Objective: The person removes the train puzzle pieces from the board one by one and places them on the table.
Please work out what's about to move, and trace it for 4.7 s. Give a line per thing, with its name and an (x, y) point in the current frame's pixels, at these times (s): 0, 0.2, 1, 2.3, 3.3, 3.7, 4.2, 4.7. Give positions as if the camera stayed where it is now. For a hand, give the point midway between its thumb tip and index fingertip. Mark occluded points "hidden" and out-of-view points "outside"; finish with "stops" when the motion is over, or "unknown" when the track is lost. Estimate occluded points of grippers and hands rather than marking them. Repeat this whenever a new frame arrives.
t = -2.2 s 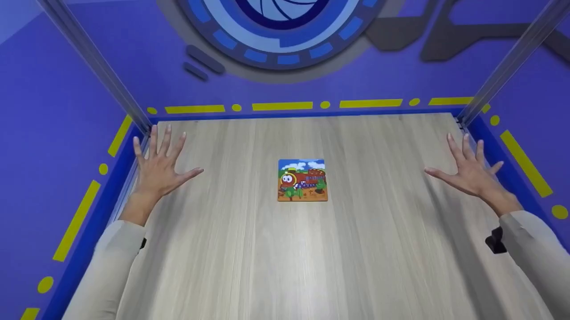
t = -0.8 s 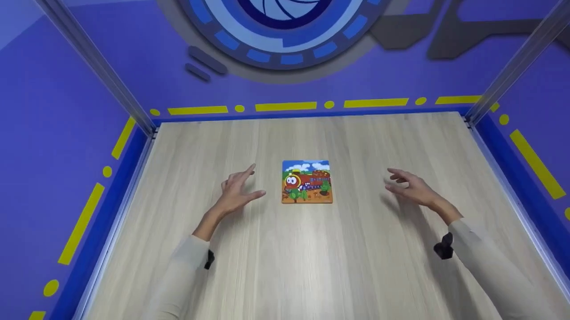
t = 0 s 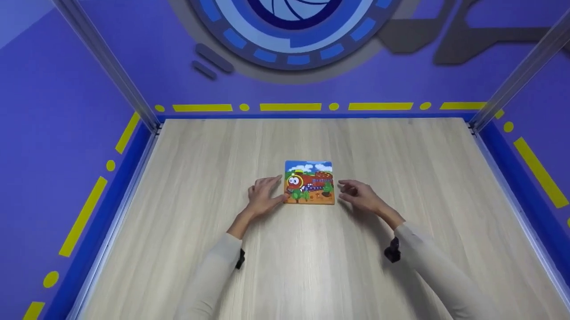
train puzzle board: (309, 182) (309, 182) (306, 188) (305, 194) stops
left hand: (287, 189) (292, 189) (293, 199) (313, 189) stops
right hand: (343, 192) (338, 192) (332, 199) (330, 205) (325, 182) stops

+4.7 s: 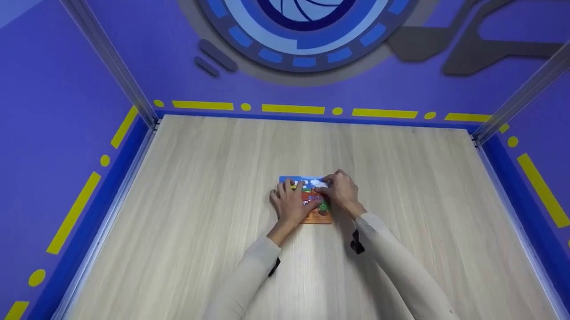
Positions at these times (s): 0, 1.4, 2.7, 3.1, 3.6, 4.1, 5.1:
cloud and red wagon corner piece: (319, 185) (319, 184) (352, 183) (369, 186) (395, 191) (412, 196) (413, 196)
right hand: (324, 188) (323, 188) (355, 184) (372, 187) (400, 192) (416, 199) (412, 196)

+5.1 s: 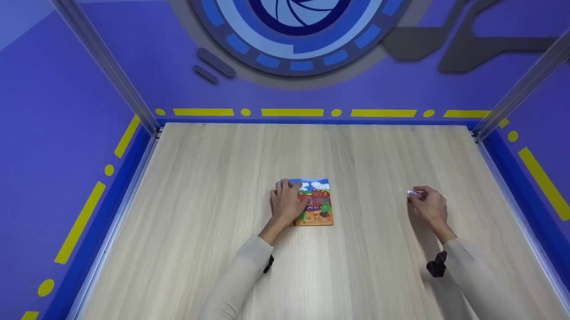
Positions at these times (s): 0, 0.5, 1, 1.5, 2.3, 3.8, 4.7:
blue sky and cloud edge piece: (306, 187) (306, 187) (306, 187) (305, 186) (305, 187) (322, 188) (370, 190)
right hand: (414, 194) (377, 193) (339, 193) (317, 190) (313, 189) (334, 190) (381, 191)

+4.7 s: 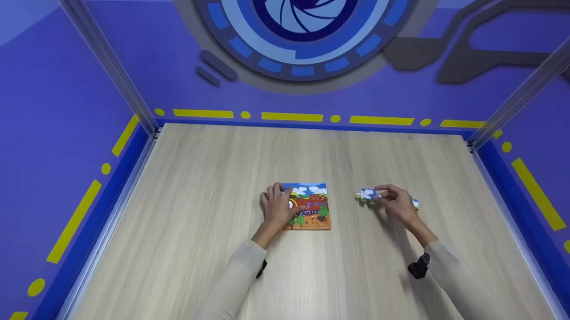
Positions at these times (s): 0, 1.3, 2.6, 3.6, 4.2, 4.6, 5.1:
blue sky and cloud edge piece: (368, 196) (383, 199) hidden (383, 200) stops
left hand: (302, 199) (303, 199) (289, 197) (292, 200) stops
right hand: (378, 197) (394, 201) (361, 201) (301, 199) (300, 197) stops

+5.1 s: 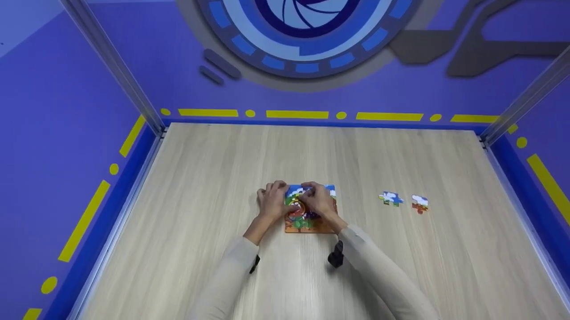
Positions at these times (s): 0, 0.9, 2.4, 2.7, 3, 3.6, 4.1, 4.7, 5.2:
sky and green hill corner piece: (296, 194) (301, 193) (361, 192) stops
left hand: (297, 200) (298, 199) (298, 200) (298, 199) (298, 199) (298, 199) (309, 208) (322, 217) (322, 216)
right hand: (304, 193) (311, 192) (369, 192) (370, 192) (370, 194) (369, 192) (347, 196) (335, 209) (334, 209)

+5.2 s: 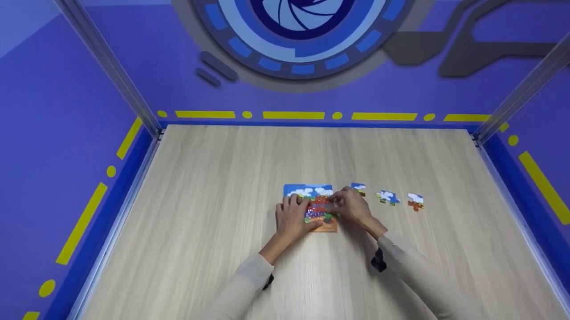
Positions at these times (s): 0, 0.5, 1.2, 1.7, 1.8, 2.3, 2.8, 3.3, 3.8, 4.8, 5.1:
red train carriage piece: (322, 207) (321, 206) (321, 205) (324, 206) (324, 206) (346, 207) (367, 210) (389, 211) (409, 214) (416, 220) (415, 220)
right hand: (331, 208) (332, 209) (332, 208) (337, 207) (338, 206) (356, 208) (379, 209) (401, 211) (419, 213) (425, 221) (423, 224)

